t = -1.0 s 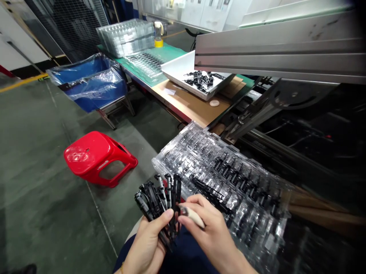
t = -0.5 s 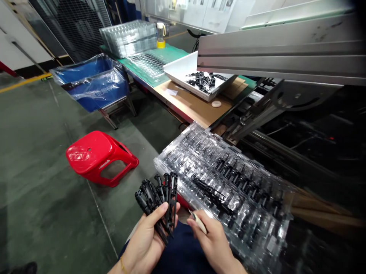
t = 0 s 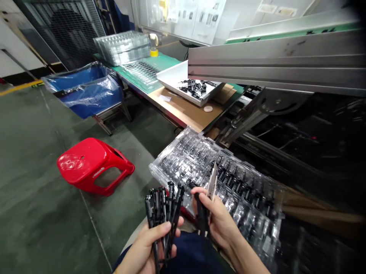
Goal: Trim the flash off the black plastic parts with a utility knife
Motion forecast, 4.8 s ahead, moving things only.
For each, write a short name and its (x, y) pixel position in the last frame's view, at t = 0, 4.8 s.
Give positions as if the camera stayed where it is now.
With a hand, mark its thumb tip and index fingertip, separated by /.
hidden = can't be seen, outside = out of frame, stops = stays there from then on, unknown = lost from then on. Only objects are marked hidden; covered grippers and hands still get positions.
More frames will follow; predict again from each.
utility knife with cream handle: (212, 184) (190, 157)
right hand: (195, 193)/(191, 192) (192, 161)/(191, 155)

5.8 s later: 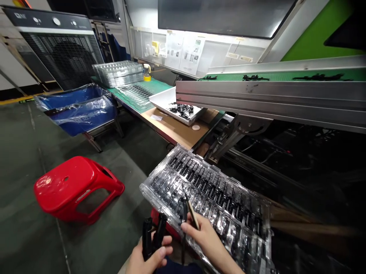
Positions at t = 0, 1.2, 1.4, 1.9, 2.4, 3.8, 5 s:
utility knife with cream handle: (192, 213) (187, 251) (185, 261) (181, 252) (182, 260) (196, 247) (198, 267)
bunch of black plastic parts: (153, 236) (153, 244) (153, 245) (148, 239) (141, 235) (164, 260) (159, 247)
left hand: (166, 245)/(162, 234) (157, 246)/(161, 242) (157, 246)/(162, 242) (159, 244)/(161, 237) (152, 239)/(152, 226) (170, 261)/(177, 265) (165, 253)/(173, 248)

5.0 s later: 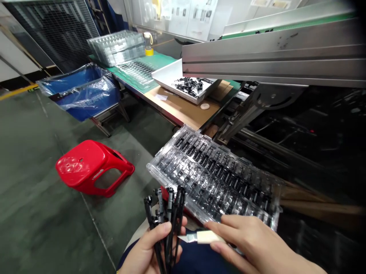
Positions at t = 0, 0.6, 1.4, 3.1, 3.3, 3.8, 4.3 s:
utility knife with cream handle: (205, 237) (197, 227) (205, 223) (250, 218) (340, 265) (263, 258) (273, 244)
bunch of black plastic parts: (166, 218) (162, 216) (158, 215) (185, 215) (179, 207) (196, 215) (219, 235)
left hand: (171, 224)/(180, 219) (168, 222)/(176, 216) (166, 222)/(173, 215) (201, 227)/(197, 221) (198, 217)/(190, 211) (215, 230)/(208, 226) (245, 264)/(240, 265)
right hand: (218, 243)/(211, 236) (212, 233)/(203, 225) (195, 221)/(192, 221) (234, 219)/(226, 217) (296, 240)/(292, 233) outside/(263, 249) (253, 244)/(244, 230)

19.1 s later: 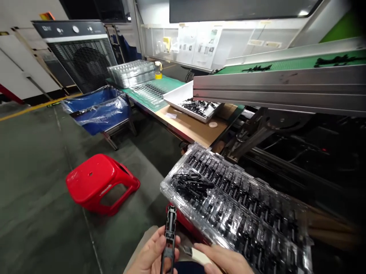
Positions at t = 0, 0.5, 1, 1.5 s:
utility knife with cream handle: hidden hidden (194, 273) (182, 258)
long black plastic part: (170, 236) (170, 246) (168, 249) (163, 239)
left hand: (168, 235)/(169, 227) (167, 238)/(168, 233) (164, 241)/(167, 234) (162, 234)/(158, 225)

